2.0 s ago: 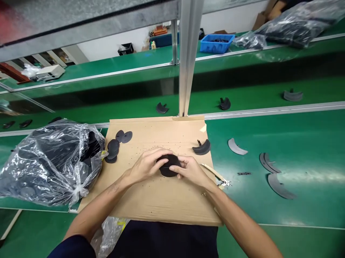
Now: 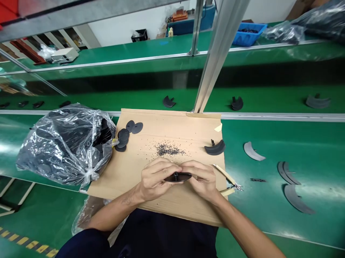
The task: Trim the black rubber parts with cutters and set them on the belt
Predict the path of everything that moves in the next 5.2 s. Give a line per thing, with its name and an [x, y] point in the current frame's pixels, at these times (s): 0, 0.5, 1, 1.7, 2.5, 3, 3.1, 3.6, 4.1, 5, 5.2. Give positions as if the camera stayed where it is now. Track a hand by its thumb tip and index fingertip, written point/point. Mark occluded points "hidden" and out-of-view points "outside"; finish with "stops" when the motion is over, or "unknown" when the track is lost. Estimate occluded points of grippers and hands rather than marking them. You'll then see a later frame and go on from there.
cream-handled cutters: [229, 182] [229, 182] [229, 182] [220, 187] [193, 176] [186, 190] [184, 190] [182, 187] [177, 166] [172, 168] [173, 167]
curved black rubber part: [178, 177] [172, 186] [165, 203] [170, 203] [172, 200] [159, 185] [159, 186] [158, 184] [150, 156] [154, 163] [156, 162]
left hand: [181, 178]/[185, 169] [164, 180]/[185, 181] [172, 195]/[174, 196] [177, 192]/[182, 191] [181, 200]/[187, 198] [164, 185]/[166, 180] [164, 186]/[166, 181] [163, 182]/[165, 178] [151, 151]/[152, 146] [156, 159]/[158, 158] [157, 161]/[158, 159]
right hand: [183, 172]/[175, 170] [177, 185]/[173, 183] [173, 197]/[171, 194] [224, 182]/[217, 176] [194, 180]/[178, 173] [183, 187]/[181, 177] [182, 187]/[180, 178] [182, 182]/[177, 178] [174, 165]/[177, 161] [172, 167]/[173, 162] [174, 166]/[174, 165]

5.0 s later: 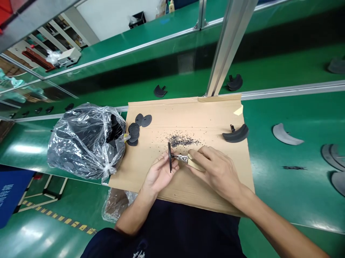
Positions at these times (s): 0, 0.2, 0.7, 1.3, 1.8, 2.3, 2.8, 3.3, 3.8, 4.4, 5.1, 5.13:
cream-handled cutters: [189, 161] [190, 160] [213, 158] [218, 158] [217, 159] [215, 162] [216, 159] [211, 160] [206, 169] [206, 176] [208, 202] [208, 203]
curved black rubber part: [170, 157] [172, 156] [140, 93] [141, 94] [130, 97] stops
curved black rubber part: [160, 92] [160, 92] [160, 92] [160, 92] [167, 68] [182, 154] [194, 169] [192, 168] [189, 175] [188, 178] [190, 185] [190, 185]
flat black oval disc: [147, 120] [147, 120] [147, 120] [147, 120] [147, 120] [147, 120] [149, 120] [157, 146] [178, 166] hidden hidden hidden
left hand: [171, 152]/[172, 151] [172, 154]/[172, 153] [140, 94]/[136, 94] [139, 96]/[137, 93] [162, 86]/[159, 84] [185, 148]/[181, 141] [147, 120]/[149, 119] [149, 144]/[150, 143] [180, 164]/[184, 160] [184, 168]/[192, 160] [193, 192]/[200, 175] [193, 194]/[200, 174]
right hand: [189, 160]/[190, 155] [192, 158]/[191, 157] [213, 157]/[211, 150] [218, 157]/[214, 150] [216, 158]/[212, 151] [198, 165]/[201, 159] [201, 162]/[200, 159] [197, 163]/[197, 161] [192, 174]/[193, 168] [191, 178]/[193, 173] [201, 189]/[195, 187] [202, 191]/[195, 187]

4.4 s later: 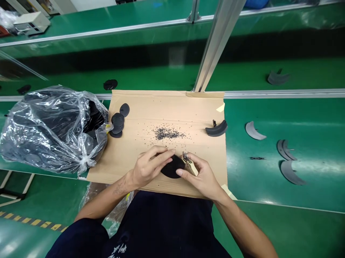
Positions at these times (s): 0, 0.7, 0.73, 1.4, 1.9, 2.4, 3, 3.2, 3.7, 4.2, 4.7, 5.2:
cream-handled cutters: [189, 164] [190, 186] [190, 187] [191, 194] [196, 172] [191, 172] [188, 173] [188, 172] [190, 162] [175, 159] [172, 160] [192, 147]
curved black rubber part: [172, 167] [171, 172] [171, 172] [172, 178] [168, 173] [167, 174] [168, 175] [167, 175] [164, 170] [153, 151] [156, 157] [143, 91]
left hand: [169, 157]/[177, 149] [176, 179]/[184, 162] [176, 180]/[184, 162] [179, 185]/[181, 173] [174, 177]/[180, 164] [171, 175]/[180, 162] [170, 175]/[180, 163] [170, 175]/[180, 163] [168, 171]/[174, 159] [152, 147]/[154, 142] [155, 152]/[156, 149] [140, 94]/[137, 90]
right hand: [175, 166]/[177, 162] [184, 176]/[178, 174] [184, 178]/[178, 174] [183, 185]/[177, 177] [190, 166]/[186, 161] [190, 164]/[186, 162] [190, 163]/[186, 164] [191, 163]/[186, 165] [193, 157]/[191, 158] [173, 156]/[175, 148] [180, 152]/[177, 153] [192, 145]/[193, 145]

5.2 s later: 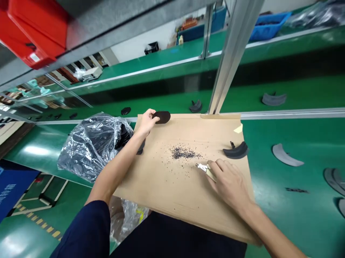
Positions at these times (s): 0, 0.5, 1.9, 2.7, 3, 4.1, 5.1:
cream-handled cutters: [207, 171] [213, 171] [236, 169] [221, 174] [223, 176] [200, 179] [199, 183]
curved black rubber part: [161, 117] [151, 111] [143, 112] stops
curved black rubber part: [196, 107] [196, 107] [213, 149] [199, 176] [201, 177] [182, 187] [181, 181]
flat black oval disc: [145, 131] [145, 131] [145, 131] [147, 132] [159, 139] [178, 173] [173, 173]
left hand: [159, 120]/[157, 116] [147, 112]/[151, 110] [208, 143]/[209, 137] [146, 129]/[148, 127] [155, 135]/[156, 135] [181, 173]/[183, 167] [174, 172]/[170, 165]
right hand: [207, 168]/[208, 169] [218, 169]/[213, 167] [221, 164]/[218, 158] [205, 170]/[204, 170] [206, 172]/[204, 170] [185, 179]/[185, 178] [185, 179]/[189, 184]

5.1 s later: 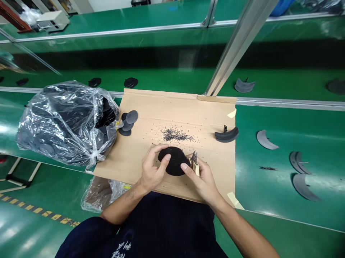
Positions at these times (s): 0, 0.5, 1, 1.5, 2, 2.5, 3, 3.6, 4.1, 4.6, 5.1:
cream-handled cutters: [195, 164] [195, 166] [197, 180] [200, 186] [195, 177] [195, 179] [198, 180] [202, 177] [196, 173] [195, 174] [193, 154]
curved black rubber part: [175, 162] [175, 164] [177, 169] [179, 173] [176, 173] [175, 174] [172, 180] [177, 168] [174, 172] [176, 175] [172, 153]
left hand: [168, 154]/[165, 146] [170, 159]/[166, 150] [176, 172]/[172, 157] [179, 176]/[185, 162] [178, 173]/[184, 164] [178, 183]/[182, 171] [176, 175]/[179, 174] [167, 167]/[183, 161] [177, 175]/[184, 163] [176, 177]/[186, 167] [171, 156]/[184, 149]
right hand: [181, 161]/[184, 165] [180, 162]/[184, 165] [186, 171]/[182, 169] [187, 175]/[183, 174] [185, 172]/[182, 172] [183, 176]/[182, 176] [181, 177]/[182, 173] [187, 169]/[190, 172] [194, 167]/[190, 167] [197, 167]/[191, 171] [203, 154]/[198, 157]

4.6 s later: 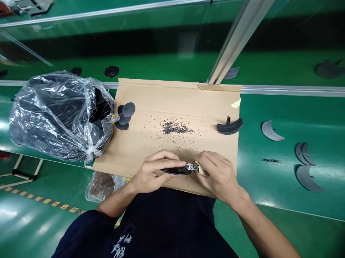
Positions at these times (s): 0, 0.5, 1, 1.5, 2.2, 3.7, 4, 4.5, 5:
cream-handled cutters: [196, 168] [194, 147] [186, 156] [185, 155] [187, 157] [198, 147] [199, 151] [197, 147] [200, 146]
curved black rubber part: [176, 170] [172, 146] [164, 149] [170, 151] [171, 155] [169, 76] [167, 72] stops
left hand: [177, 172]/[187, 161] [171, 150]/[185, 143] [165, 138]/[168, 136] [172, 154]/[173, 144] [171, 156]/[173, 145] [166, 78]/[168, 78] [155, 71]/[162, 72] [185, 189]/[196, 187] [175, 165]/[175, 159]
right hand: [198, 161]/[193, 165] [204, 147]/[200, 151] [191, 152]/[189, 155] [192, 153]/[189, 155] [195, 151]/[192, 156] [205, 145]/[202, 148] [204, 149]/[203, 150] [200, 147]/[199, 143] [200, 145]/[201, 143]

